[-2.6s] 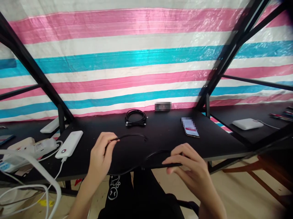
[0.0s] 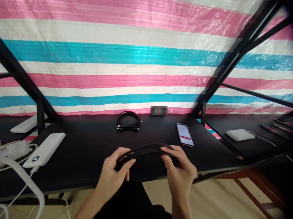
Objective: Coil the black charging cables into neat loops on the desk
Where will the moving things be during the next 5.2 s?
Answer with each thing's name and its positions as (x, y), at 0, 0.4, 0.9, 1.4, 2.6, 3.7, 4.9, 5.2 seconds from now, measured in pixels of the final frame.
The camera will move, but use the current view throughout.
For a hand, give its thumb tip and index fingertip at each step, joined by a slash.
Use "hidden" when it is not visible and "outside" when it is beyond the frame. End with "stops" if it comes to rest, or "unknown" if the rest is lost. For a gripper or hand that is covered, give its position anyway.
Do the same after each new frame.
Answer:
black charging cable: (146, 160) (131, 152) (136, 156) (125, 162) (136, 179) (129, 185) (125, 198) (127, 198)
left hand: (133, 158)/(132, 155) (104, 151)/(106, 159) (124, 166)/(120, 161) (124, 169)/(125, 169) (118, 172)/(115, 189) (103, 173)/(108, 180) (115, 169)/(119, 196) (127, 189)/(119, 194)
right hand: (162, 152)/(161, 150) (149, 160)/(142, 158) (160, 173)/(150, 176) (140, 195)/(125, 199) (156, 159)/(152, 149) (148, 163)/(144, 168) (130, 177)/(126, 177) (129, 178)/(128, 175)

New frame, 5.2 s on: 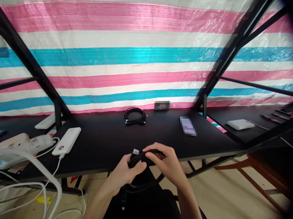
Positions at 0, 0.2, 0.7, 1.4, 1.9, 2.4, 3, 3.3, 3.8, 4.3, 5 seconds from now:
black charging cable: (143, 170) (141, 158) (136, 129) (135, 114) (136, 116) stops
left hand: (145, 158)/(138, 165) (135, 148)/(125, 157) (131, 126)/(129, 133) (135, 111)/(132, 118) (132, 112)/(132, 124) (128, 123)/(127, 131) (130, 126)/(128, 132) stops
right hand: (145, 151)/(143, 151) (147, 145)/(147, 142) (144, 127)/(144, 127) (143, 111)/(142, 111) (143, 110)/(143, 110) (151, 117)/(148, 116) stops

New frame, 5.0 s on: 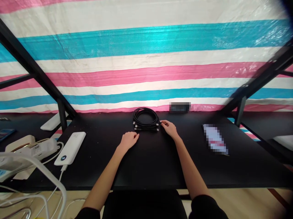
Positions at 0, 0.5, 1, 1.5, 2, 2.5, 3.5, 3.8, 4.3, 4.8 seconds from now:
black charging cable: (146, 120) (146, 120) (146, 120) (146, 120) (146, 120) (146, 120) (146, 120) (146, 120) (146, 120) (116, 124)
bundle of coiled black cables: (146, 119) (146, 119) (146, 119) (146, 119) (146, 119) (146, 119) (146, 119) (146, 119) (146, 120) (116, 124)
left hand: (138, 134)/(136, 140) (139, 135)/(136, 139) (139, 134)/(136, 139) (139, 134)/(136, 139) (139, 134)/(136, 139) (139, 134)/(136, 139) (139, 134)/(137, 139) (142, 131)/(142, 131) (153, 131)/(149, 124) (123, 133)/(120, 129)

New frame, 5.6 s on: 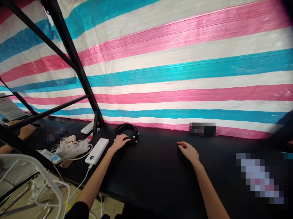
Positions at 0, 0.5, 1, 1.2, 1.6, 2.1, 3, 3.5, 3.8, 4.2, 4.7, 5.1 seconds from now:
black charging cable: (126, 133) (117, 129) (141, 143) (152, 150) (159, 157) (162, 157) (145, 150) (151, 148) (155, 149) (152, 145) (154, 151) (157, 158)
left hand: (130, 138)/(130, 139) (116, 126)/(118, 127) unknown
right hand: (180, 145)/(178, 143) (179, 145)/(177, 143) (178, 142)/(177, 144) (179, 138)/(172, 144) (168, 150)/(169, 147) (172, 144)/(179, 147) (204, 137)/(206, 147) (175, 141)/(173, 143) (171, 145)/(173, 151) (183, 136)/(189, 145) (192, 135)/(192, 147) (181, 140)/(185, 152)

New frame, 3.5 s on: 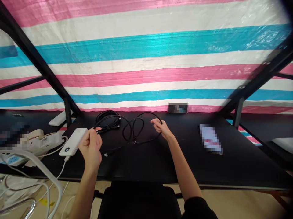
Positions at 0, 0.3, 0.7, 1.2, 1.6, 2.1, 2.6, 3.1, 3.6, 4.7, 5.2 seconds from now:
black charging cable: (131, 130) (134, 130) (132, 127) (135, 132) (138, 138) (139, 139) (130, 128) (126, 134) (128, 134) (141, 123) (137, 126)
left hand: (94, 129)/(101, 133) (104, 127)/(111, 129) (74, 130)/(81, 139) (75, 136)/(89, 149) (121, 131)/(122, 131) (136, 130)/(135, 124) (95, 113)/(97, 115) (51, 132)/(54, 137) (43, 135)/(51, 139) (133, 137)/(135, 130) (108, 115)/(110, 113)
right hand: (153, 120)/(152, 122) (150, 124)/(151, 129) (160, 115)/(165, 123) (167, 112)/(167, 123) (158, 118)/(162, 128) (155, 118)/(159, 128) (156, 117)/(160, 127) (169, 113)/(161, 115) (185, 113)/(173, 114) (173, 113)/(165, 116) (174, 113)/(168, 113)

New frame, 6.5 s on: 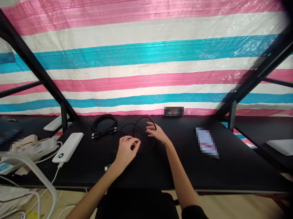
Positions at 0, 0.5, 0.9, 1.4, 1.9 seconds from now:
black charging cable: (134, 137) (131, 143) (131, 137) (141, 138) (145, 139)
left hand: (139, 142)/(139, 141) (114, 140)/(111, 137) (112, 124)/(111, 121) (146, 130)/(146, 124) (143, 127)/(146, 123)
right hand: (147, 130)/(147, 123) (149, 130)/(148, 125) (148, 128)/(146, 125) (155, 119)/(145, 123) (151, 124)/(148, 124)

